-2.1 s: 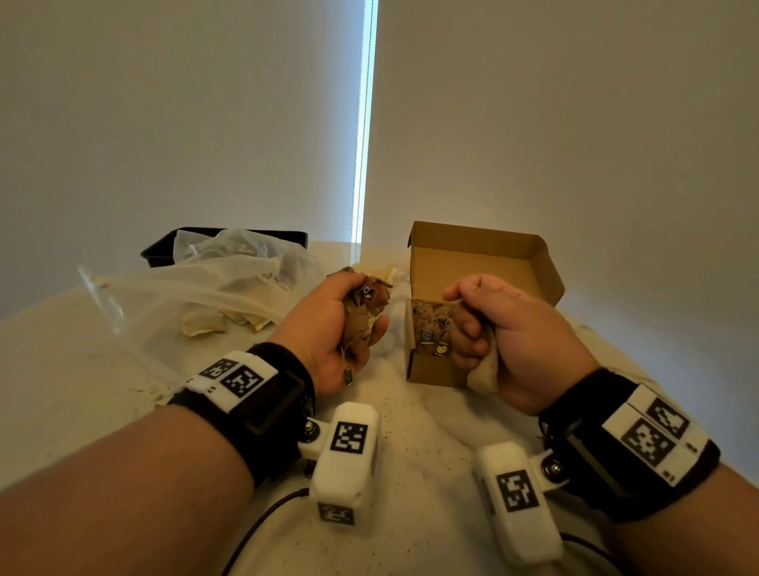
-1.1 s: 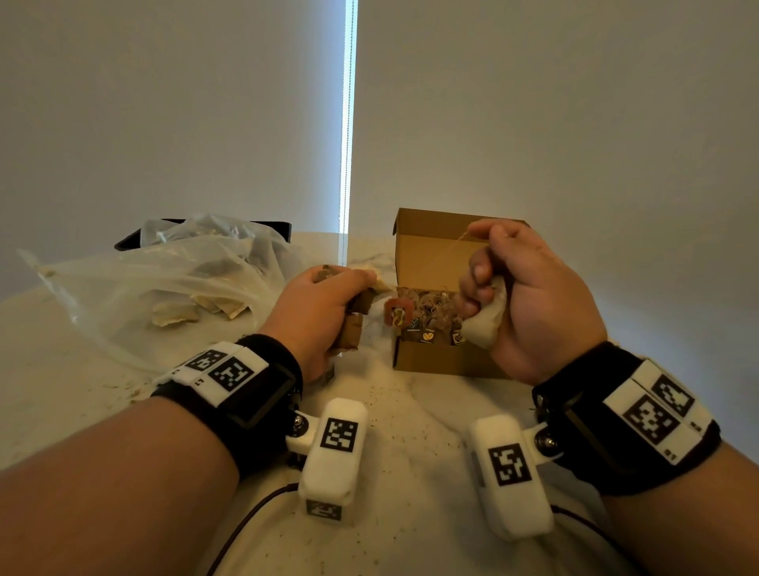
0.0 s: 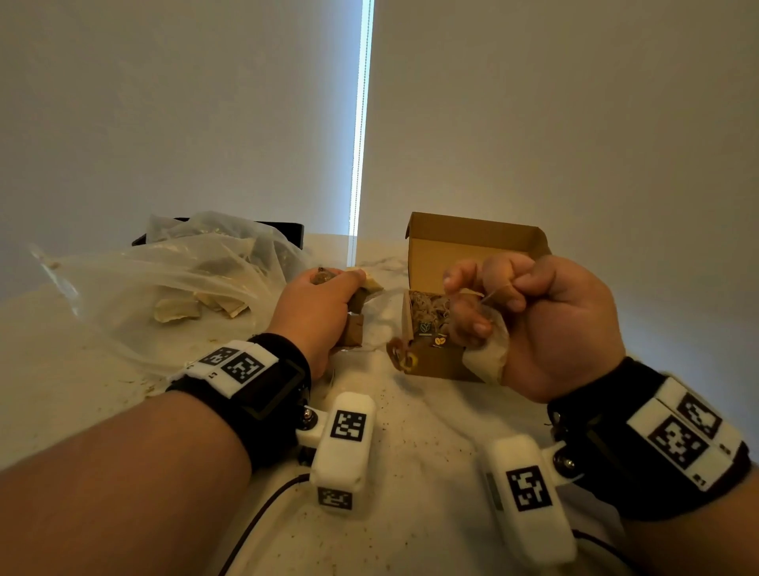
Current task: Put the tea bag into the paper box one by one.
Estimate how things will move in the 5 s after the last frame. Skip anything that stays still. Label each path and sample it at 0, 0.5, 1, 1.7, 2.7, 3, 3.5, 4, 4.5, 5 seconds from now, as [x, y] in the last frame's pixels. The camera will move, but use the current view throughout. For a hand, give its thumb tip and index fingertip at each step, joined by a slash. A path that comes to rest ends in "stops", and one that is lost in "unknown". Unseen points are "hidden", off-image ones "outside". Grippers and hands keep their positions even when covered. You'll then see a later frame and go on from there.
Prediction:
bunch of tea bags: [355, 306] [353, 310] [361, 319] [395, 298] [418, 303] [413, 300] [427, 299] [423, 300] [413, 296] [393, 305]
white tea bag with green tag: [487, 349] [473, 365] [450, 374] [481, 317] [490, 315] [497, 317] [496, 330] [481, 320] [469, 296] [572, 277]
left hand: [359, 263]/[360, 271] [361, 265]/[360, 274] [377, 281]/[374, 297] [428, 268]/[422, 286] [443, 299]/[443, 315] [444, 280]/[449, 294] [469, 298]/[460, 314] [462, 301]/[455, 316] [446, 278]/[440, 300] [433, 306]/[420, 307]
right hand: [515, 285]/[515, 308] [487, 279]/[495, 298] [484, 271]/[493, 297] [522, 238]/[531, 254] [518, 240]/[520, 251] [510, 243]/[504, 248] [496, 255]/[477, 261] [486, 255]/[466, 265] [460, 289]/[454, 287] [570, 267]/[584, 261]

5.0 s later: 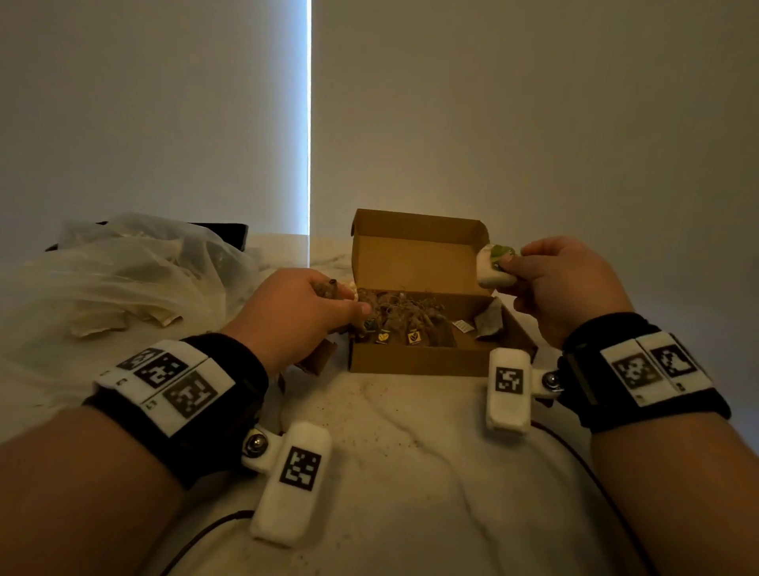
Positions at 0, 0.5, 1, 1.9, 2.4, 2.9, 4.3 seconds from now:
bunch of tea bags: [332, 303] [341, 310] [343, 309] [393, 255] [385, 284] [387, 282] [379, 275]
white tea bag with green tag: [495, 266] [480, 323] [473, 329] [446, 321] stops
white tea bag: hidden hidden hidden [429, 245] [419, 261] [437, 267] [459, 327]
left hand: [371, 301]/[360, 303] [368, 321]/[360, 317] [369, 323]/[356, 323] [418, 239]/[417, 241] [418, 258]/[414, 269] [415, 256]/[414, 263] [402, 251]/[399, 260]
right hand: [502, 257]/[514, 250] [490, 302]/[488, 298] [478, 300]/[477, 295] [460, 310]/[453, 320] [425, 268]/[427, 275] [449, 263]/[449, 259] [462, 304]/[457, 307]

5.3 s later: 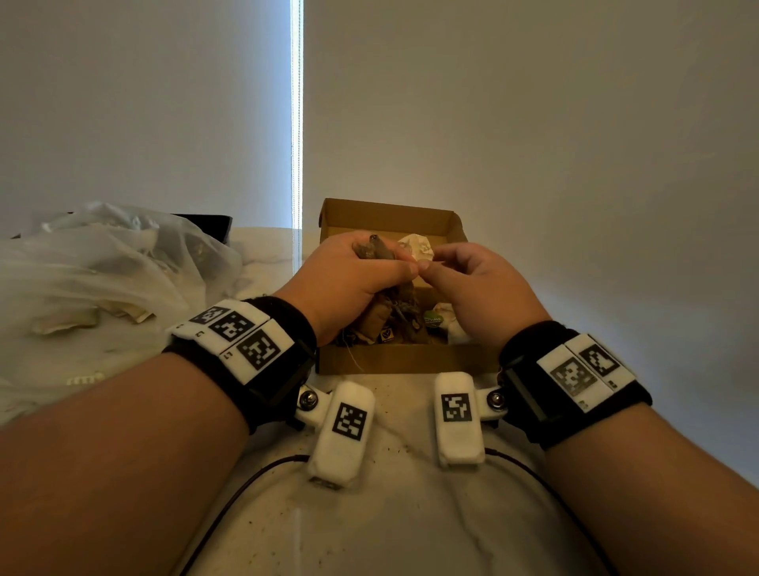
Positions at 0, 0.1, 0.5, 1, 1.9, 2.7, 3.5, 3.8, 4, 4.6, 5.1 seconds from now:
bunch of tea bags: [379, 279] [380, 281] [381, 281] [375, 275] [383, 280] [354, 261] [351, 265] [351, 263] [369, 268] [366, 271] [398, 289]
white tea bag: [416, 249] [416, 254] [423, 250] [446, 265] [434, 276] [467, 321] hidden hidden hidden hidden hidden
brown tea bag: hidden hidden hidden hidden hidden hidden [396, 330] [422, 288] [432, 280] [422, 259] [444, 247]
left hand: [413, 255]/[414, 260] [417, 262]/[415, 265] [419, 264]/[416, 268] [398, 241]/[399, 243] [420, 257]/[414, 267] [378, 225]/[382, 238] [377, 226]/[377, 238] [377, 227]/[379, 238] [401, 248]/[398, 260] [407, 238]/[400, 272] [439, 297]/[445, 301]
right hand: [424, 254]/[422, 255] [422, 258]/[420, 265] [441, 249]/[432, 258] [462, 244]/[453, 246] [435, 249]/[433, 251] [464, 292]/[457, 289] [385, 333]/[389, 335] [427, 267]/[421, 273] [441, 256]/[435, 261] [418, 270]/[409, 243] [440, 230]/[444, 248]

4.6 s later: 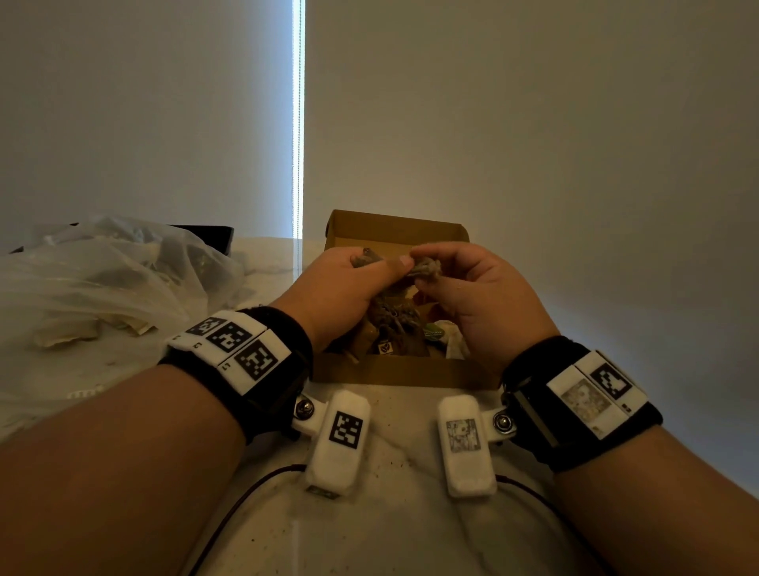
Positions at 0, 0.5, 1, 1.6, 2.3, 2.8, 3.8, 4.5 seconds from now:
bunch of tea bags: [368, 283] [400, 300] [359, 245] [379, 259] [359, 265] [341, 268] [352, 260] [388, 284]
brown tea bag: [423, 271] [446, 258] [442, 301] [429, 284] [420, 307] [420, 336] hidden hidden
brown tea bag: hidden hidden hidden hidden hidden [340, 297] [387, 291] [459, 249]
left hand: [409, 250]/[402, 283] [440, 309]/[447, 312] [385, 237]/[390, 256] [417, 259]/[416, 270] [396, 240]/[394, 252] [352, 220]/[360, 238] [353, 214]/[367, 239] [423, 285]/[423, 291]
right hand: [420, 281]/[411, 255] [442, 242]/[446, 260] [444, 293]/[414, 292] [429, 278]/[426, 270] [420, 297]/[422, 286] [425, 321]/[421, 320] [402, 278]/[388, 272] [462, 250]/[453, 222]

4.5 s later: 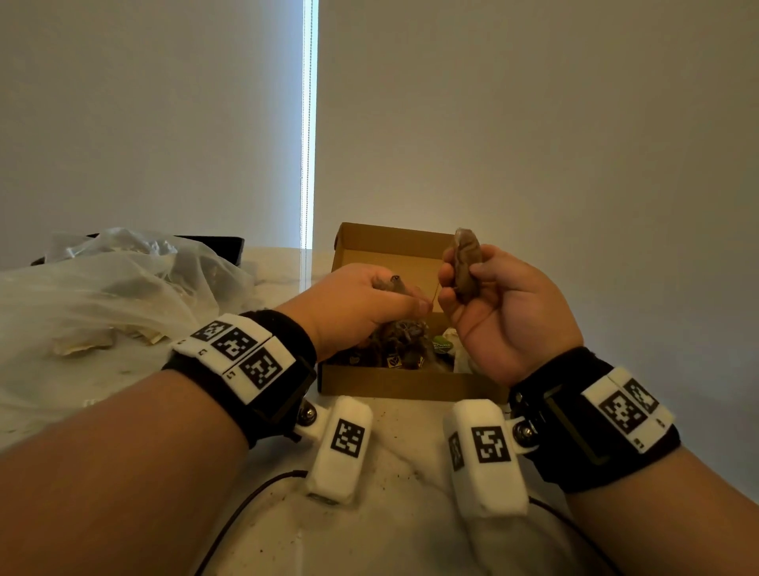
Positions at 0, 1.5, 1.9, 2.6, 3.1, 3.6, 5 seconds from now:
bunch of tea bags: [396, 297] [406, 306] [402, 301] [403, 297] [404, 312] [351, 255] [341, 264]
brown tea bag: [466, 264] [477, 253] [494, 251] [449, 270] [418, 294] [437, 303] [372, 334]
left hand: [430, 299]/[430, 304] [445, 318]/[436, 332] [439, 305]/[438, 320] [421, 262]/[423, 273] [421, 261]/[422, 277] [365, 231]/[370, 249] [332, 216]/[360, 237]
right hand: [469, 264]/[460, 237] [482, 261]/[464, 223] [494, 257]/[487, 224] [439, 274]/[448, 258] [418, 288]/[422, 275] [438, 286]/[441, 283] [367, 327]/[376, 318]

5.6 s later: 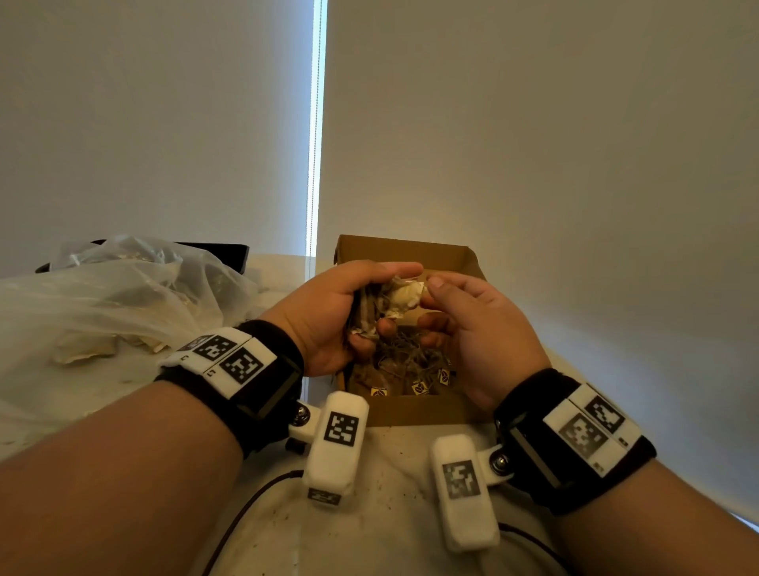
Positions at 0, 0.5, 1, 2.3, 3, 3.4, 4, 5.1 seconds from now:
bunch of tea bags: [370, 306] [377, 313] [380, 312] [381, 306] [381, 304] [382, 304] [382, 305] [397, 302]
white tea bag: [406, 295] [413, 301] [408, 299] [443, 276] [482, 307] [484, 307] [473, 355] [473, 355]
left hand: [389, 267]/[421, 272] [403, 270]/[419, 294] [403, 268]/[415, 293] [399, 282]/[406, 290] [397, 279]/[403, 289] [397, 279]/[403, 288] [397, 279]/[402, 289] [408, 279]/[416, 285]
right hand: [432, 278]/[421, 277] [413, 298]/[419, 291] [414, 292]/[416, 287] [462, 272]/[458, 269] [493, 292]/[490, 286] [499, 297]/[492, 294] [491, 305]/[482, 315] [488, 255]/[467, 258]

